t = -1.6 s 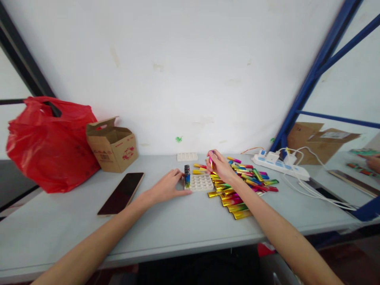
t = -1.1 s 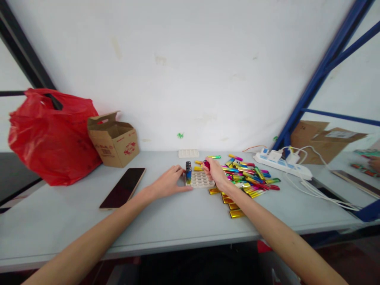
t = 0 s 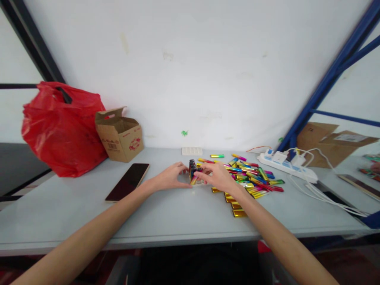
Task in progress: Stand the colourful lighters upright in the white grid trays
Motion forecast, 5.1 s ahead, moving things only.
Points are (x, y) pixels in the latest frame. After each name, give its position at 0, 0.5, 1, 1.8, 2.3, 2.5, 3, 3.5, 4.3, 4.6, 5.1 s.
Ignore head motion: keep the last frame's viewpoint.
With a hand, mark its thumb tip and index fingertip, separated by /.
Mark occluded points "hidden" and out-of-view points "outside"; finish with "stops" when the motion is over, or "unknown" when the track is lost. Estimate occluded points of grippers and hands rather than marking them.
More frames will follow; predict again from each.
green and gold lighter: (217, 156) (217, 156) (216, 156) (211, 152) (211, 155) (212, 159) (207, 159) (197, 167) stops
silver and gold lighter: hidden hidden hidden hidden hidden hidden hidden hidden (210, 166) (206, 165) (213, 154)
right hand: (194, 173)/(199, 177) (190, 179)/(198, 180) (219, 159)/(216, 154) (212, 149)/(211, 146) (205, 151)/(205, 159) (204, 154)/(213, 165) (200, 158)/(204, 165) (196, 167)/(200, 171) (205, 169)/(207, 166) (205, 168)/(205, 166) (210, 151)/(211, 151)

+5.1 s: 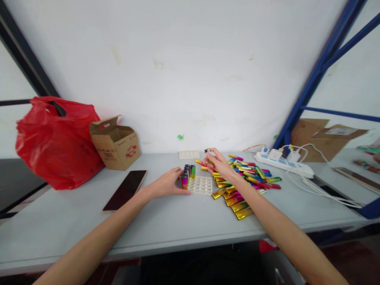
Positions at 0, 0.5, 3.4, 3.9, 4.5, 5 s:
silver and gold lighter: (207, 157) (208, 161) (194, 174) stops
magenta and gold lighter: (236, 158) (236, 158) (236, 158) (236, 158) (237, 155) (226, 150)
right hand: (206, 154)/(207, 154) (201, 160)/(211, 167) (194, 167)/(200, 176) (235, 152)/(234, 150) (240, 157)/(239, 157) (226, 142)/(226, 149)

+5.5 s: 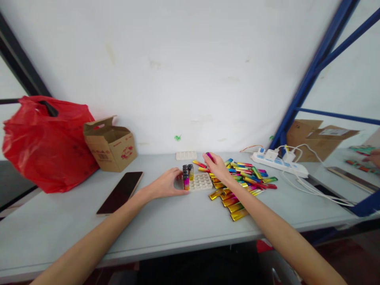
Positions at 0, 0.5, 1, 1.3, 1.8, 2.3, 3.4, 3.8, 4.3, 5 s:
magenta and gold lighter: (210, 158) (210, 161) (197, 172) (193, 174) (192, 176) (192, 176) (192, 176) (192, 176) (192, 176) hidden
red and gold lighter: (200, 164) (200, 164) (200, 164) (200, 164) (200, 164) (200, 165) (209, 157) (206, 163) (201, 169) (193, 177)
right hand: (202, 154)/(207, 163) (202, 157)/(209, 167) (193, 168)/(199, 174) (191, 175)/(195, 178) (206, 162)/(205, 164) (202, 165)/(204, 166) (202, 153)/(205, 162) (199, 162)/(206, 169) (195, 165)/(200, 171) (190, 178)/(192, 177)

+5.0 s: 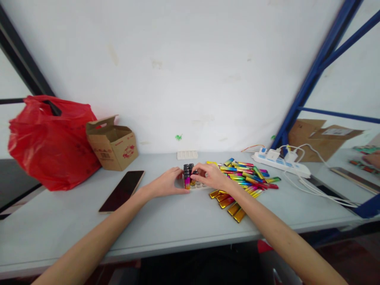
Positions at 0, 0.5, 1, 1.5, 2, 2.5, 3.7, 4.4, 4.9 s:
silver and gold lighter: hidden hidden (213, 166) (211, 164) (208, 159) (208, 160) (195, 178) (192, 181) (186, 182)
right hand: (191, 177)/(193, 176) (201, 161)/(199, 160) (217, 163)/(215, 162) (211, 165)/(213, 164) (206, 156)/(208, 160) (201, 157)/(208, 167) (193, 176)/(193, 176) (193, 176)/(190, 170) (217, 165)/(215, 165)

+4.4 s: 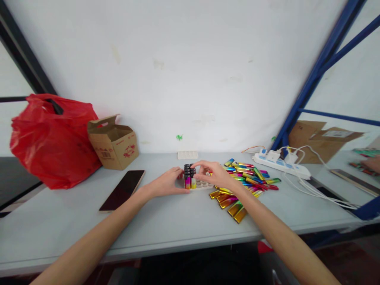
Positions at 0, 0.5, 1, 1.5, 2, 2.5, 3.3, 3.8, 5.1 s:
red and gold lighter: (207, 171) (207, 171) (207, 170) (206, 162) (210, 160) (209, 164) (199, 169) (195, 172) (194, 172)
right hand: (194, 176)/(190, 170) (217, 165)/(215, 165) (210, 171)/(208, 170) (208, 164)/(208, 161) (206, 156)/(205, 159) (203, 163)/(209, 171) (196, 167)/(202, 174) (193, 174)/(197, 175) (214, 167)/(215, 165)

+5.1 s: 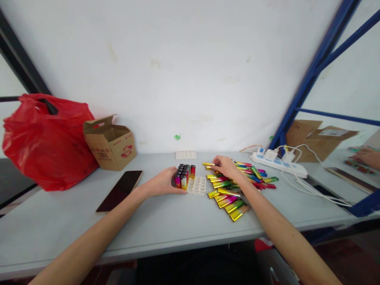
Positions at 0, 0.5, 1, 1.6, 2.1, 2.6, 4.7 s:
silver and gold lighter: (210, 165) (211, 157) (208, 160) (206, 161) (197, 175) (193, 174) (193, 175)
right hand: (212, 167)/(213, 165) (211, 153)/(212, 154) (203, 157)/(207, 165) (199, 160)/(204, 166) (192, 171)/(194, 171) (191, 173)/(192, 169) (217, 161)/(218, 152)

